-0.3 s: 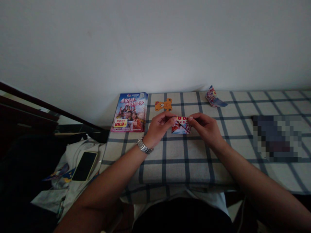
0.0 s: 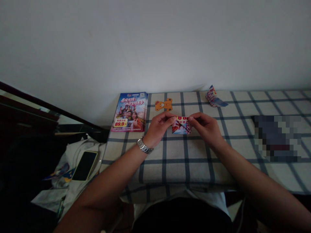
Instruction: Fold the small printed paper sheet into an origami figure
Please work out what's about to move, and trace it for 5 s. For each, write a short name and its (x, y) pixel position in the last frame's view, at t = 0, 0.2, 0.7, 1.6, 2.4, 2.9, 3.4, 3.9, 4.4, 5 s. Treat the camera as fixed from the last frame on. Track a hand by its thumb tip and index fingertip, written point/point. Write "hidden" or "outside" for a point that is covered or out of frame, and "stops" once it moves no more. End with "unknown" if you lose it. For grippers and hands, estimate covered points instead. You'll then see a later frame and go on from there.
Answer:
small folded printed paper sheet: (181, 126) (181, 126) (180, 127) (180, 128) (181, 127) (182, 128) (184, 131) (184, 129) (184, 132) (184, 129)
left hand: (177, 119)/(176, 119) (177, 119)/(176, 119) (180, 120)/(178, 120) (180, 122)/(177, 121) (178, 118)/(177, 120) (180, 122)/(176, 123) (182, 126)/(180, 124) (182, 125)/(177, 126) (183, 127)/(180, 127) (183, 127)/(180, 125)
right hand: (189, 120)/(188, 121) (189, 119)/(188, 121) (188, 121)/(186, 122) (185, 122)/(183, 123) (187, 121)/(185, 122) (187, 121)/(185, 122) (185, 123)/(184, 125) (186, 122)/(187, 123) (185, 125)/(185, 125) (187, 123)/(187, 124)

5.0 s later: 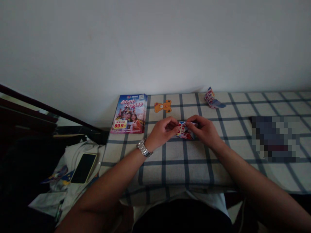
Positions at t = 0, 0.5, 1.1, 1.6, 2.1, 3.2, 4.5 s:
left hand: (182, 129)/(179, 126) (178, 125)/(177, 123) (177, 123)/(176, 122) (176, 123)/(176, 120) (176, 122)/(175, 119) (177, 122)/(177, 120) (177, 122)/(178, 120)
right hand: (186, 124)/(187, 125) (186, 123)/(185, 122) (189, 120)/(187, 122) stops

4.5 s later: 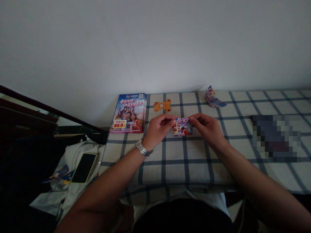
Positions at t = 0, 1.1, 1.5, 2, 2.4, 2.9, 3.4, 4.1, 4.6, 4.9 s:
small folded printed paper sheet: (183, 127) (183, 127) (184, 128) (184, 126) (184, 126) (184, 125) (185, 125) (185, 123) (184, 121) (184, 120)
right hand: (190, 119)/(188, 121) (185, 122)/(185, 122) (186, 122)/(187, 124) (185, 123)/(183, 122) (184, 124)/(184, 126) (183, 126)/(182, 127) (184, 126)/(185, 128) (184, 127)/(186, 128) (183, 126)/(184, 126) (183, 127)/(183, 131)

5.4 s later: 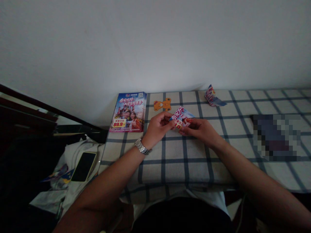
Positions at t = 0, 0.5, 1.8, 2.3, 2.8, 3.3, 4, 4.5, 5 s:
small folded printed paper sheet: (181, 120) (180, 123) (181, 120) (179, 122) (178, 122) (176, 122) (175, 124) (178, 125) (177, 125)
left hand: (178, 122)/(175, 120) (178, 121)/(176, 119) (179, 123)/(175, 122) (181, 125)/(174, 129) (182, 126)/(175, 128) (179, 125)/(175, 126) (178, 125)/(179, 124) (173, 130)/(178, 123) (175, 133)/(178, 127)
right hand: (182, 129)/(180, 128) (181, 134)/(182, 134) (187, 121)/(187, 123) (183, 125)/(183, 124) (183, 126)/(182, 125) (184, 125)/(184, 128) (186, 125)/(183, 120) (187, 127)/(184, 123) (185, 133)/(180, 128)

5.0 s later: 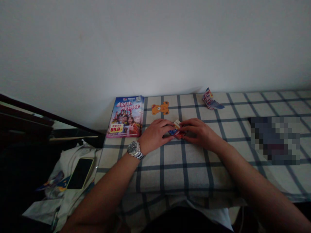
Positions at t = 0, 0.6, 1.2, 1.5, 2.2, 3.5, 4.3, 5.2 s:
left hand: (174, 137)/(177, 131) (176, 139)/(177, 132) (176, 133)/(175, 129) (175, 131)/(174, 128) (174, 130)/(175, 126) (177, 129)/(179, 123) (177, 128)/(177, 126) (179, 130)/(179, 122)
right hand: (183, 137)/(178, 132) (184, 136)/(179, 134) (184, 132)/(182, 131) (182, 129)/(181, 127) (180, 127)/(178, 121) (182, 128)/(184, 123) (182, 127)/(180, 122) (184, 124)/(183, 127)

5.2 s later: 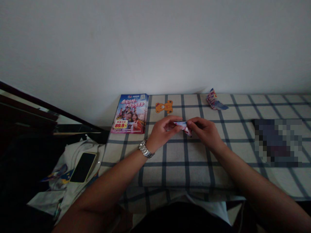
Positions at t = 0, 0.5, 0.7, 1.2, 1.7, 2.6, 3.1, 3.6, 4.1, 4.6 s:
left hand: (183, 128)/(182, 121) (179, 123)/(177, 121) (179, 123)/(177, 122) (180, 124)/(178, 121) (179, 123)/(177, 125) (182, 126)/(179, 126) (181, 128)/(178, 129) (182, 128)/(178, 129) (182, 129)/(179, 130) (181, 128)/(183, 126)
right hand: (188, 123)/(186, 126) (188, 123)/(187, 125) (188, 123)/(187, 126) (190, 122)/(189, 125) (190, 122)/(190, 125) (189, 123)/(189, 126) (187, 125)/(187, 128) (186, 127)/(184, 126) (187, 127)/(187, 128) (185, 130)/(186, 130)

